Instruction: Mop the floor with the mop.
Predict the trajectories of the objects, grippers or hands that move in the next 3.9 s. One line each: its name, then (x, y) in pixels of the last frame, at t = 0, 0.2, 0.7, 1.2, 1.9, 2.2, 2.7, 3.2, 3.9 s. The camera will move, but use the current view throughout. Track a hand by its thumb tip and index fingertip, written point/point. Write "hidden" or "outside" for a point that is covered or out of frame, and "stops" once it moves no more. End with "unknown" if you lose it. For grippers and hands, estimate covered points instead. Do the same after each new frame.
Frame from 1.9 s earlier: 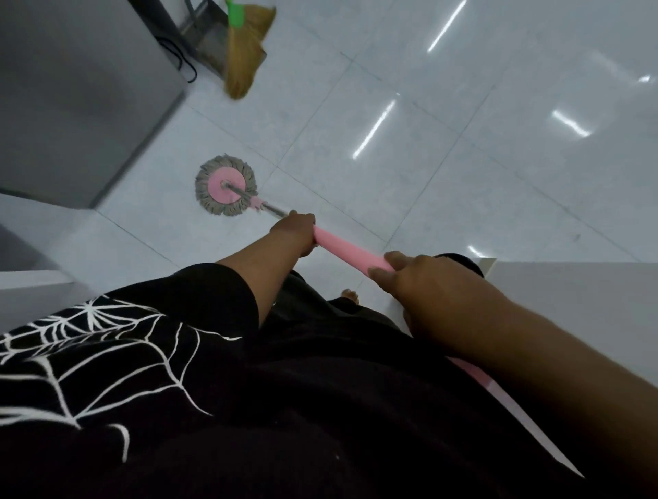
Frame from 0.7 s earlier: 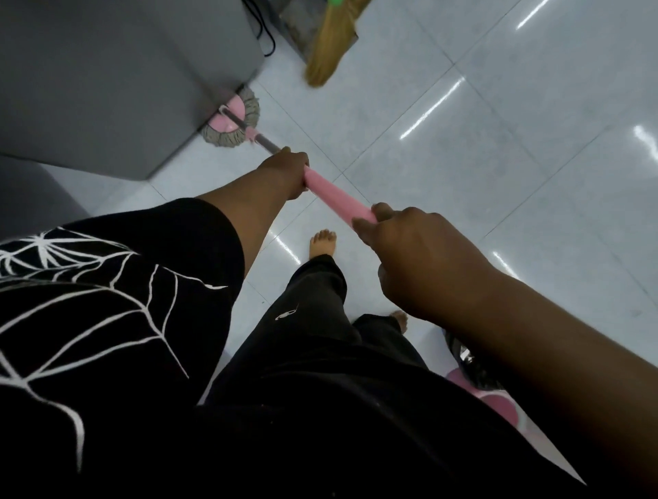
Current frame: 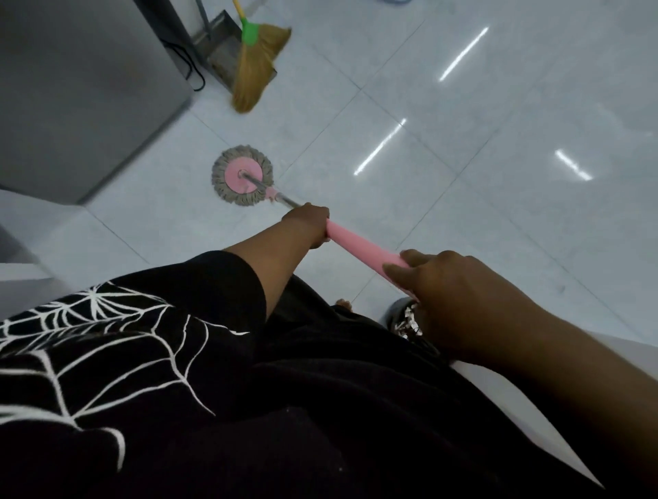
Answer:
pink-handled spin mop: (333, 229) (346, 237) (304, 164) (241, 90) (359, 191) (401, 202) (384, 115) (361, 54) (326, 227)
left hand: (326, 234)/(322, 221) (336, 239)/(332, 226) (300, 183)/(301, 171) (240, 123)/(245, 111) (345, 204)/(345, 190) (379, 213)/(382, 203) (356, 131)/(367, 134) (344, 79)/(354, 81) (323, 231)/(329, 220)
right hand: (412, 294)/(379, 263) (431, 306)/(394, 272) (372, 192)/(347, 176) (284, 94)/(273, 88) (436, 249)/(409, 218) (489, 271)/(459, 233) (442, 173)/(430, 146) (401, 77)/(395, 68) (343, 321)/(334, 289)

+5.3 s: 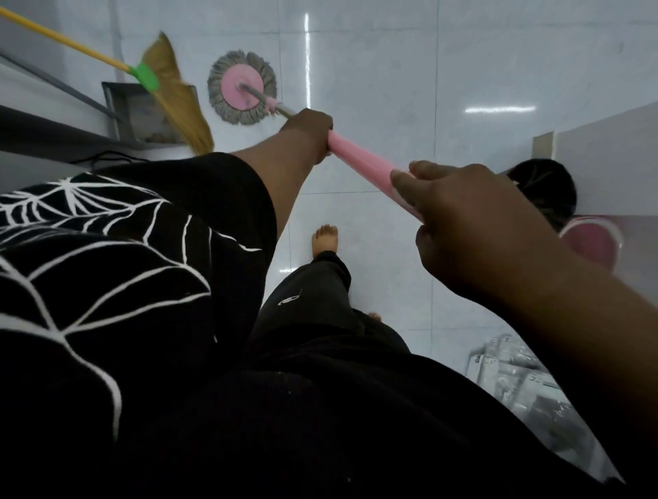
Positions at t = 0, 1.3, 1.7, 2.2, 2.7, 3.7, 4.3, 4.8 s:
pink-handled spin mop: (335, 142) (417, 269) (393, 176) (421, 277) (445, 347) (407, 177) (468, 353) (473, 378)
left hand: (321, 140)/(322, 141) (389, 246)/(405, 225) (379, 190)/(389, 150) (407, 272)/(412, 230) (427, 327)/(430, 288) (390, 189)/(388, 159) (446, 334)/(445, 301) (449, 355)/(449, 323)
right hand: (425, 225)/(397, 174) (496, 440)/(483, 370) (461, 294)/(456, 232) (500, 424)/(485, 359) outside/(518, 454) (471, 280)/(466, 222) outside/(533, 470) outside

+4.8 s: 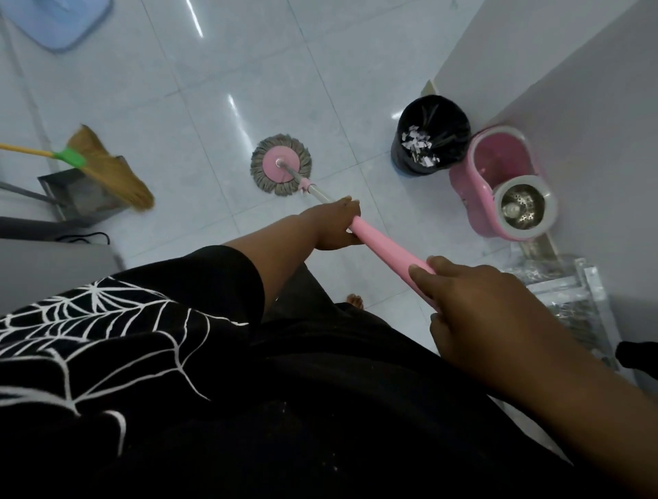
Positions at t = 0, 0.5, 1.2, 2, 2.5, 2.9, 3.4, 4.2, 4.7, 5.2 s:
pink-handled spin mop: (360, 227) (297, 118) (309, 119) (385, 223) (332, 115) (314, 78) (375, 165) (437, 212) (390, 81) (386, 83)
left hand: (363, 241)/(356, 218) (309, 148)/(305, 130) (315, 149)/(310, 131) (381, 238)/(375, 217) (337, 149)/(334, 131) (316, 115)/(314, 96) (369, 189)/(367, 167) (421, 230)/(419, 206) (382, 119)/(381, 101) (373, 118)/(373, 98)
right hand: (432, 316)/(407, 270) (345, 155)/(330, 134) (360, 156)/(343, 134) (450, 305)/(429, 265) (367, 149)/(357, 128) (343, 103)/(336, 88) (421, 223)/(411, 199) (523, 322)/(495, 259) (440, 126)/(425, 81) (430, 128)/(415, 85)

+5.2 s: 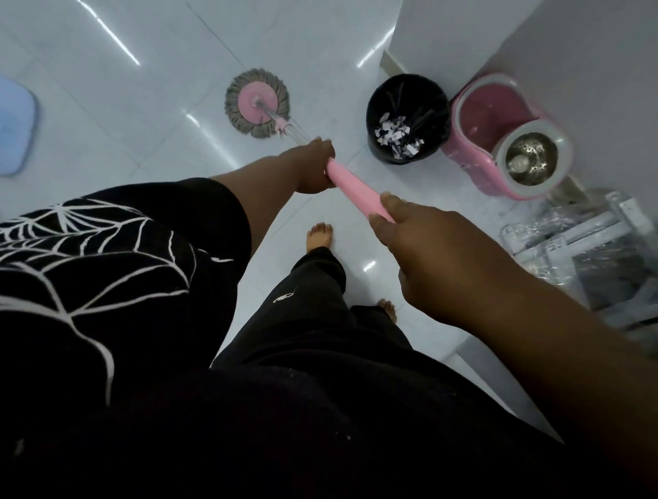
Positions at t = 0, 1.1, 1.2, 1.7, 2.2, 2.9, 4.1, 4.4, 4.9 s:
pink-handled spin mop: (335, 170) (414, 264) (397, 233) (321, 110) (354, 204) (385, 284) (327, 99) (325, 199) (323, 232)
left hand: (336, 184)/(328, 157) (406, 263)/(401, 230) (390, 238)/(387, 208) (325, 136)/(322, 108) (354, 213)/(353, 185) (380, 281)/(385, 251) (328, 126)/(339, 99) (333, 210)/(344, 183) (330, 238)/(345, 210)
right hand: (401, 259)/(367, 207) (503, 410)/(465, 340) (471, 363)/(438, 296) (365, 182)/(347, 144) (396, 320)/(376, 264) (422, 459)/(407, 394) (329, 180)/(319, 154) (315, 325)/(308, 290) (312, 406)/(318, 337)

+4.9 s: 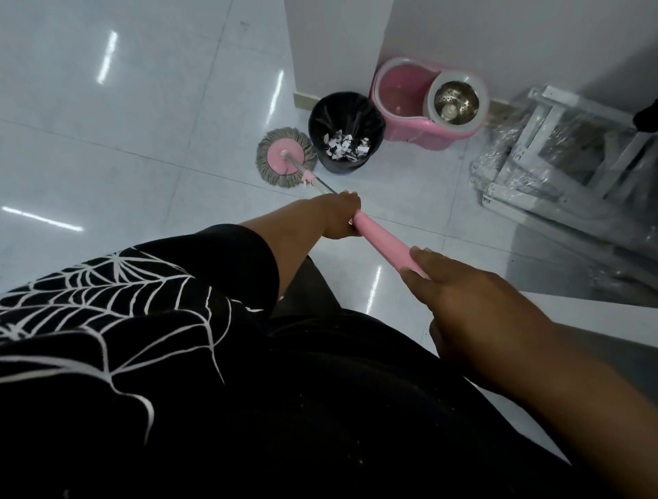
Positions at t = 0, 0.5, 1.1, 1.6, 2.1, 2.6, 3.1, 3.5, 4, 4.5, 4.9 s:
pink-handled spin mop: (361, 221) (297, 102) (272, 70) (318, 168) (303, 171) (252, 152) (230, 330) (232, 406) (316, 286) (318, 247) (203, 267)
left hand: (361, 233)/(356, 207) (306, 135)/(306, 115) (281, 105)/(280, 83) (324, 188)/(316, 169) (307, 194)/(303, 173) (264, 178)/(268, 159) (250, 327)/(263, 308) (256, 388)/(278, 369) (321, 282)/(342, 275) (327, 247)/(349, 243) (224, 270)/(248, 270)
right hand: (460, 338)/(423, 287) (325, 150)/(307, 108) (300, 106)/(284, 81) (380, 227)/(347, 195) (345, 239)/(325, 196) (274, 210)/(256, 160) outside/(183, 464) outside (218, 377)/(262, 339) (218, 309)/(258, 282) (19, 324)/(89, 299)

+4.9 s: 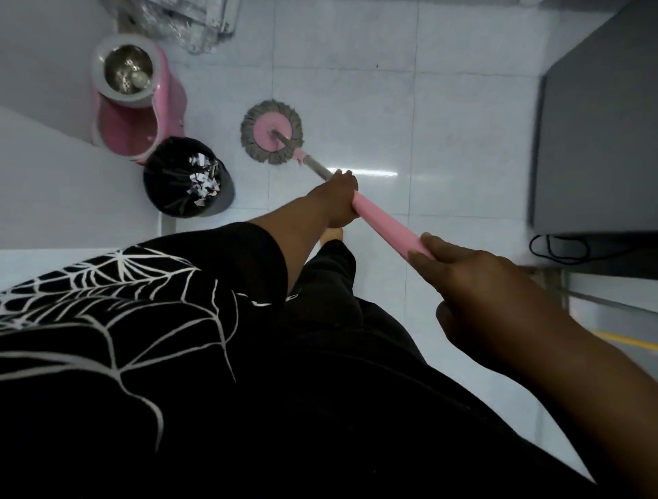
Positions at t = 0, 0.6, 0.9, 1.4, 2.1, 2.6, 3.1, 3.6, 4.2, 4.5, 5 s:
pink-handled spin mop: (360, 203) (324, 238) (275, 150) (240, 107) (261, 334) (254, 352) (259, 196) (273, 121) (278, 291) (281, 379) (287, 338)
left hand: (358, 211)/(352, 191) (331, 241)/(330, 217) (291, 170)/(294, 145) (261, 130)/(265, 106) (283, 320)/(287, 296) (277, 338)/(286, 307) (280, 209)/(287, 185) (283, 135)/(289, 117) (293, 282)/(301, 258) (297, 359)/(308, 330) (302, 323)/(312, 298)
right hand: (459, 305)/(418, 262) (370, 385)/(355, 326) (301, 254)/(288, 214) (233, 170)/(227, 146) outside/(241, 468) outside (236, 313)/(237, 278) (254, 188)/(261, 160) (245, 438)/(250, 386) outside outside/(246, 460)

